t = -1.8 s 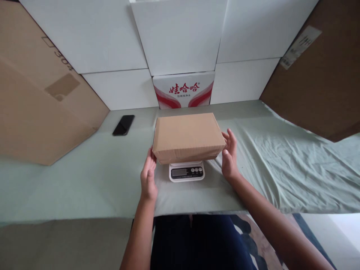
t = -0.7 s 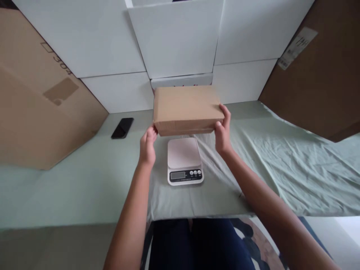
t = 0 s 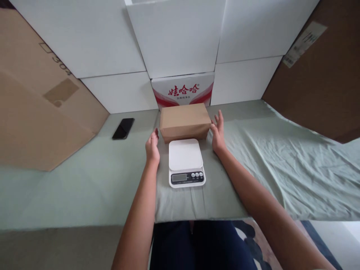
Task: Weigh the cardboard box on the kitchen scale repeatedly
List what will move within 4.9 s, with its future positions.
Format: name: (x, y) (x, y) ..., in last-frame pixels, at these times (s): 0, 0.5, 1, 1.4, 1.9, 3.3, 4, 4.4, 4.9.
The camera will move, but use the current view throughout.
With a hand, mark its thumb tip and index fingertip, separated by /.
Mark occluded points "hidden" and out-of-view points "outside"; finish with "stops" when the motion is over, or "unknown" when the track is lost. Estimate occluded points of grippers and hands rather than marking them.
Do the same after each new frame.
small brown cardboard box: (185, 122) (185, 122) (185, 122) (185, 122) (185, 122) (187, 136) (188, 140) stops
left hand: (151, 131)/(157, 128) (139, 132)/(148, 128) (143, 132)/(153, 128) (145, 131)/(156, 128) (145, 131)/(156, 128) (151, 170)/(157, 149) (149, 172)/(155, 151) (148, 171)/(155, 151) (149, 169)/(157, 151)
right hand: (211, 124)/(218, 111) (224, 122)/(227, 114) (221, 121)/(218, 116) (221, 121)/(217, 117) (220, 121)/(215, 118) (214, 157)/(223, 133) (215, 157)/(223, 135) (218, 155)/(224, 133) (220, 153)/(222, 133)

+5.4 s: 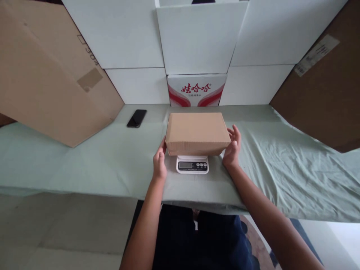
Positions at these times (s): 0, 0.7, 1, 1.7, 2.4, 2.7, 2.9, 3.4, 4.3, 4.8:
small brown cardboard box: (197, 133) (198, 122) (195, 114) (194, 117) (194, 117) (194, 117) (194, 117) (194, 118) (196, 109) (197, 130)
left hand: (161, 151)/(167, 138) (159, 142)/(167, 131) (167, 121)/(173, 118) (147, 122)/(156, 118) (159, 121)/(167, 120) (162, 121)/(169, 120) (163, 121)/(169, 120) (165, 123)/(171, 121) (168, 123)/(174, 117) (159, 158)/(166, 140)
right hand: (234, 141)/(233, 125) (227, 140)/(230, 120) (217, 123)/(219, 109) (229, 119)/(230, 112) (221, 121)/(218, 114) (218, 122)/(216, 114) (217, 123)/(217, 114) (216, 124)/(216, 114) (214, 127)/(222, 110) (220, 156)/(231, 134)

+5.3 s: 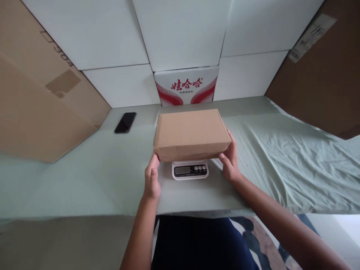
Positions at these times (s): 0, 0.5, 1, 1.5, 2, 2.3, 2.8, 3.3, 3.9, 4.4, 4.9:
small brown cardboard box: (191, 135) (191, 135) (192, 135) (191, 111) (189, 116) (189, 118) (189, 113) (192, 128) (192, 135) stops
left hand: (151, 168)/(160, 149) (151, 169)/(160, 149) (150, 168)/(157, 150) (144, 141)/(157, 128) (160, 127)/(166, 124) (156, 126)/(164, 123) (160, 126)/(167, 123) (152, 164)/(162, 147) (154, 164)/(161, 149) (144, 164)/(149, 145) (149, 164)/(157, 148)
right hand: (219, 155)/(226, 133) (219, 154)/(226, 132) (221, 152)/(227, 130) (224, 133)/(229, 110) (209, 124)/(213, 110) (212, 124)/(218, 109) (209, 126)/(214, 108) (220, 153)/(227, 130) (220, 154)/(226, 132) (232, 145)/(238, 126) (228, 148)/(232, 128)

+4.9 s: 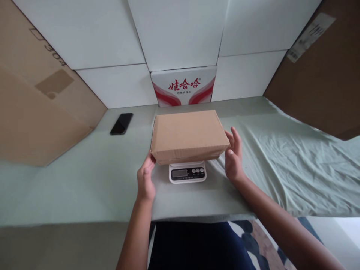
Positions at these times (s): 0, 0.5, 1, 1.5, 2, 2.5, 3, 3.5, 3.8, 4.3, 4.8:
small brown cardboard box: (189, 137) (190, 111) (187, 119) (186, 118) (187, 115) (190, 137) (191, 137) (190, 136) (190, 110) (186, 118) (186, 118)
left hand: (144, 168)/(153, 150) (156, 127)/(163, 123) (151, 128)/(157, 125) (155, 128)/(163, 126) (147, 145)/(157, 132) (148, 170)/(159, 151) (140, 170)/(146, 147) (148, 170)/(157, 152) (145, 139)/(155, 127) (156, 128)/(163, 125) (136, 126)/(146, 121)
right hand: (227, 151)/(230, 130) (214, 124)/(219, 107) (214, 123)/(219, 108) (208, 128)/(211, 113) (213, 142)/(225, 115) (216, 157)/(225, 131) (225, 152)/(235, 127) (223, 154)/(226, 131) (221, 133)/(228, 108) (206, 125)/(211, 110) (216, 123)/(222, 110)

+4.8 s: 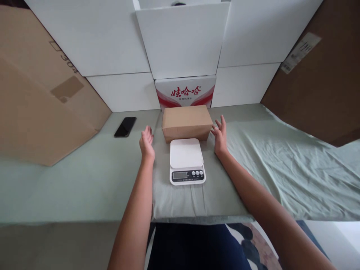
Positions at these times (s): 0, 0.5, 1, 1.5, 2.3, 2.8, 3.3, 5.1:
small brown cardboard box: (187, 123) (187, 123) (187, 123) (188, 128) (188, 139) (188, 139) (188, 139) (188, 119)
left hand: (140, 129)/(148, 125) (146, 130)/(156, 126) (156, 130)/(164, 128) (151, 158)/(158, 141) (140, 169)/(147, 149) (139, 169)/(147, 149) (143, 167)/(152, 150) unknown
right hand: (214, 128)/(221, 116) (213, 128)/(216, 117) (207, 131)/(210, 116) (215, 149)/(223, 126) (230, 151)/(240, 131) (228, 150)/(232, 132) (225, 150)/(222, 134) (206, 129)/(212, 115)

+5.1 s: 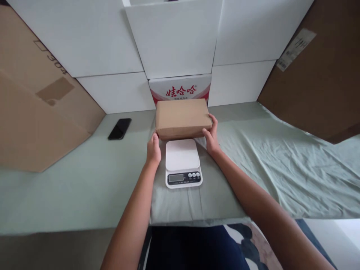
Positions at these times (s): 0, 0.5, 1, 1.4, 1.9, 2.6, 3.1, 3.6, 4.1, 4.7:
right hand: (202, 130)/(208, 115) (212, 126)/(219, 115) (210, 127)/(212, 118) (210, 127)/(207, 121) (209, 127)/(205, 123) (209, 127)/(204, 123) (209, 126)/(205, 123) (209, 127)/(204, 123) (208, 127)/(203, 125) (211, 125)/(205, 123)

